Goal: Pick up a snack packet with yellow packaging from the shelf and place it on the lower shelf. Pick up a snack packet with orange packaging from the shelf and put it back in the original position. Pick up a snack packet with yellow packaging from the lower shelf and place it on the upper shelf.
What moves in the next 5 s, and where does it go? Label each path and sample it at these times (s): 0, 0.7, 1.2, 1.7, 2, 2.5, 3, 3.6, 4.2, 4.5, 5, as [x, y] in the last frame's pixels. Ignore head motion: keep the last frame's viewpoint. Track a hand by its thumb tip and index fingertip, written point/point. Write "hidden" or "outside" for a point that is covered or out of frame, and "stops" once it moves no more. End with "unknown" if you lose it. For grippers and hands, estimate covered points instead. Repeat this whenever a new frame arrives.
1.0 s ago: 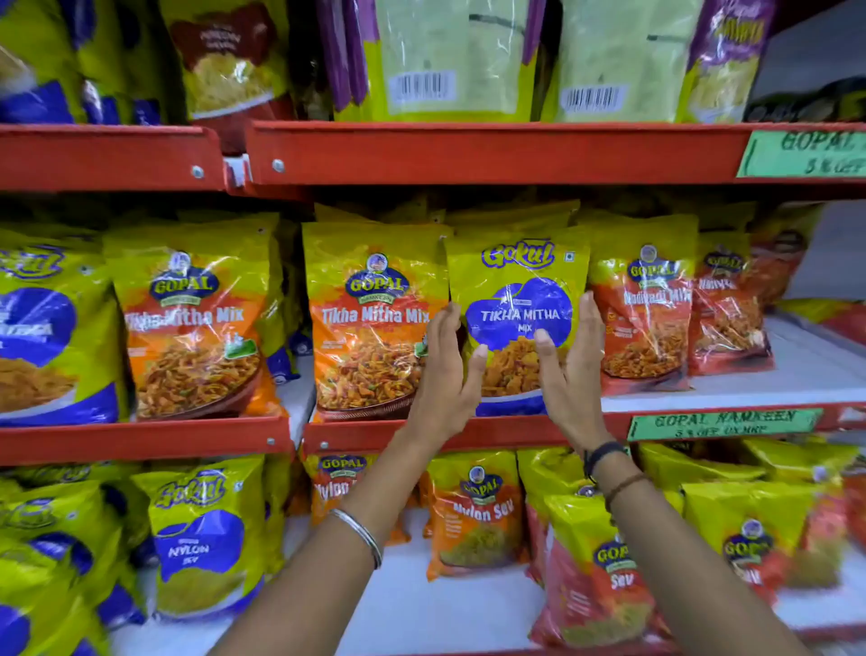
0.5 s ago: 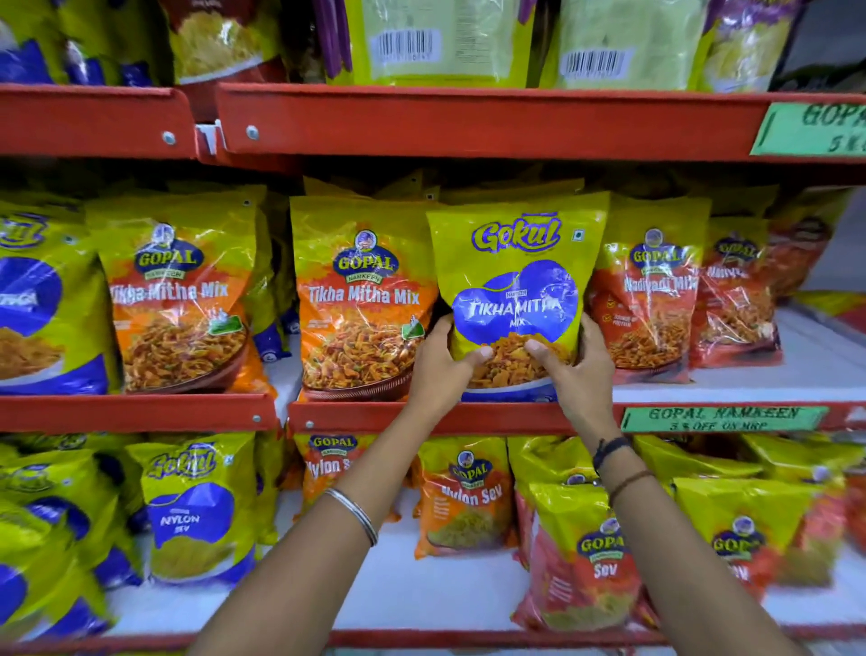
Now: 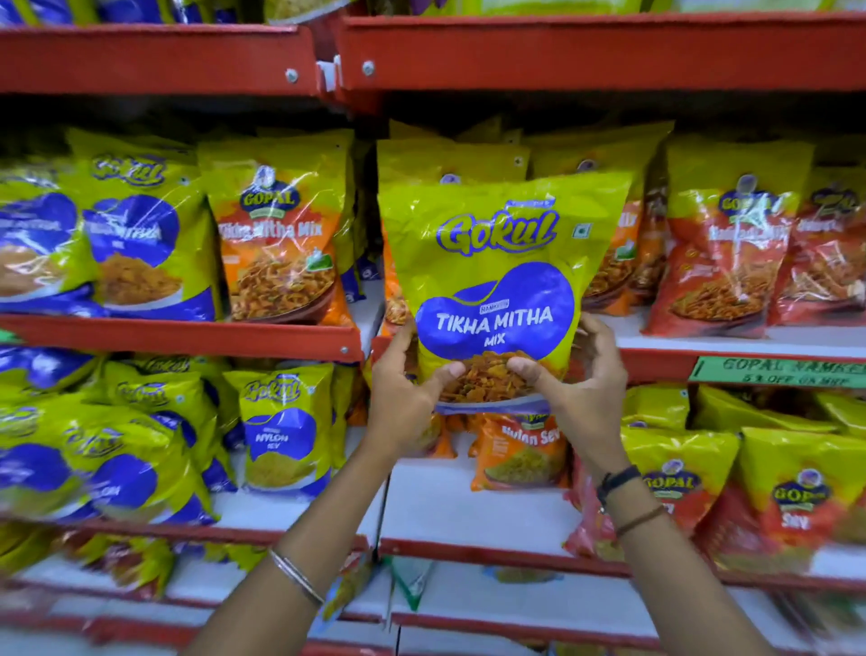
yellow and blue Gokul Tikha Mitha Mix packet: [497, 293] [401, 448] [401, 454] [401, 454] [401, 454] [401, 454] [401, 454] [401, 454] [401, 454] [401, 454] [408, 448]
orange and yellow Gopal Tikha Mitha Mix packet: [277, 230] [277, 230] [277, 230] [278, 232] [285, 225] [325, 340] [393, 310] [619, 224] [593, 246] stops
left hand: [462, 363]/[435, 322] [378, 485]/[373, 446] [316, 384]/[321, 369] [254, 290]/[239, 270] [234, 312]/[198, 267] [282, 410]/[263, 377] [345, 382]/[321, 346] [573, 295]/[535, 257] [531, 315]/[523, 292] [397, 429]/[381, 406] [384, 506]/[370, 475]
right hand: [512, 362]/[561, 315] [408, 477]/[439, 456] [380, 375]/[385, 367] [278, 285]/[320, 259] [298, 316]/[331, 275] [341, 410]/[371, 372] [409, 385]/[439, 345] [627, 290]/[646, 255] [603, 331]/[624, 307] [479, 446]/[486, 430] [423, 496]/[432, 482]

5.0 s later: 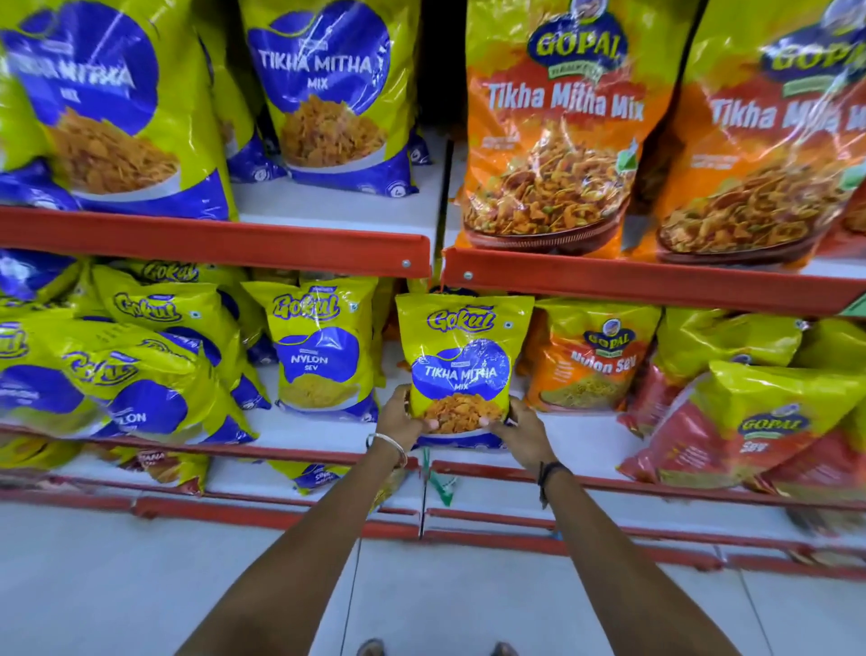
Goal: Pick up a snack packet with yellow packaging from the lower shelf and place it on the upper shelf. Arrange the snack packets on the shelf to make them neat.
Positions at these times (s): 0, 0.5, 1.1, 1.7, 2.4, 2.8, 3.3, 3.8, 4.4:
yellow and blue Gokul Tikha Mitha Mix packet: [461, 369] [427, 359] [347, 262] [316, 88] [335, 104] [321, 99] [318, 90] stops
left hand: [441, 430]/[420, 396] [382, 426]/[372, 392] [276, 349]/[272, 298] [274, 181]/[254, 137] [240, 23]/[218, 38] [198, 27]/[203, 3] [309, 132]/[279, 51] [563, 157]/[559, 86] [713, 49]/[687, 52]
right hand: [481, 420]/[486, 404] [450, 435]/[456, 408] [391, 354]/[400, 332] [354, 180]/[353, 150] [393, 11]/[417, 29] [396, 24]/outside [350, 129]/[366, 61] [586, 154]/[599, 95] outside

